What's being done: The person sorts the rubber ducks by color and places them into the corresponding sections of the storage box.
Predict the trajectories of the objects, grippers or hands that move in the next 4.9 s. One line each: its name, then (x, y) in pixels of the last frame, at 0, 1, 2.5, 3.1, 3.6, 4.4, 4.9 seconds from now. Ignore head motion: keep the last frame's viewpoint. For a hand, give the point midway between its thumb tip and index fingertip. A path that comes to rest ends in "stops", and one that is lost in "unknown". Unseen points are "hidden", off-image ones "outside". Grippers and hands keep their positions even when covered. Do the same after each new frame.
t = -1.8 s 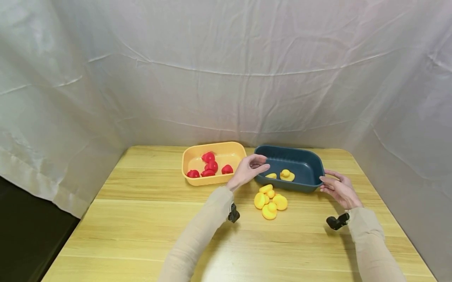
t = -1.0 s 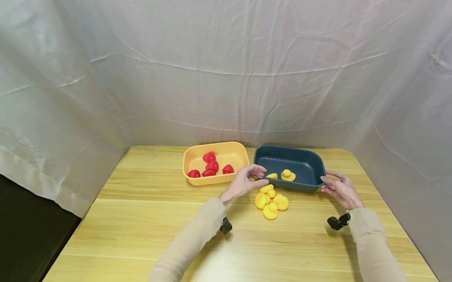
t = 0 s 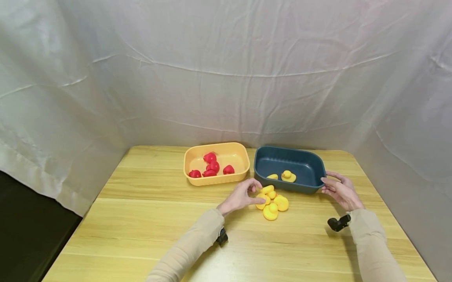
yellow rubber duck: (262, 201) (262, 200) (260, 197) (257, 192) (256, 185) (258, 175) (260, 169)
left hand: (265, 196) (264, 201) (262, 196) (260, 194) (258, 186) (259, 177) (261, 170)

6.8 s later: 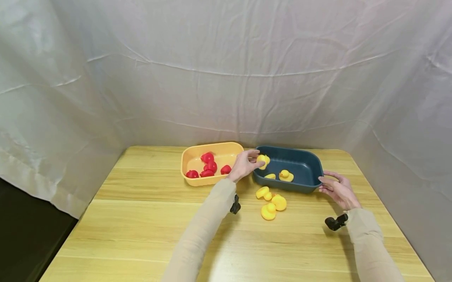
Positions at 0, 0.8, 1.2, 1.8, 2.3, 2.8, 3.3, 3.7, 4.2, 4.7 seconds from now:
yellow rubber duck: (263, 161) (261, 170) stops
left hand: (264, 158) (263, 159) (259, 164) (256, 176) (257, 186) (259, 191) (261, 192) (263, 193) stops

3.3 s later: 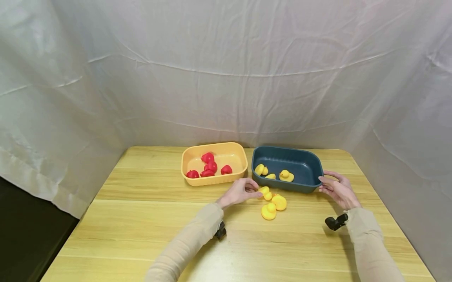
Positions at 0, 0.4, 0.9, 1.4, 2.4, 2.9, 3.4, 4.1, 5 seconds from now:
yellow rubber duck: (265, 193) (265, 193) (265, 193) (264, 195) (261, 191) (258, 186) (259, 180) (261, 172) (266, 160)
left hand: (261, 192) (263, 193) (264, 193) (265, 196) (262, 192) (260, 186) (259, 179) (263, 171) (268, 161)

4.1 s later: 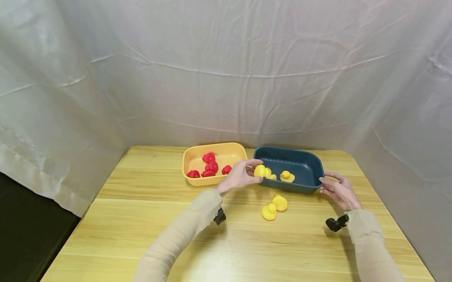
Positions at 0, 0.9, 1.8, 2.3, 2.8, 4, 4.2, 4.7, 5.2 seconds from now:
yellow rubber duck: (262, 172) (267, 160) (269, 158) (297, 168) stops
left hand: (264, 171) (269, 161) (271, 158) (270, 157) (271, 161) (266, 183) (267, 189) (270, 202) (273, 207)

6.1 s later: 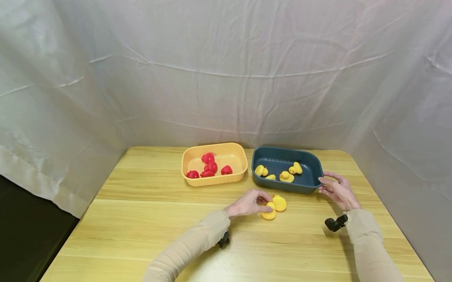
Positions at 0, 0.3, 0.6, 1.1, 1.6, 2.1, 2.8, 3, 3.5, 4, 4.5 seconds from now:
yellow rubber duck: (268, 211) (268, 209) (267, 207) (264, 200) (264, 192) (264, 185) (266, 174) (266, 171) (268, 166) (267, 161) (278, 162)
left hand: (273, 207) (272, 204) (271, 202) (269, 195) (268, 188) (267, 181) (270, 170) (270, 167) (271, 161) (269, 156) (268, 154)

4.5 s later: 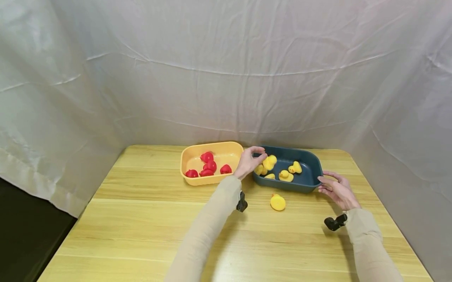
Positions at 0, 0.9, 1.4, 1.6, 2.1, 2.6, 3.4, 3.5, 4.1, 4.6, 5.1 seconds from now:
left hand: (267, 153) (267, 154) (266, 159) (266, 161) (266, 169) (267, 177) (273, 191) (273, 192) (276, 197) stops

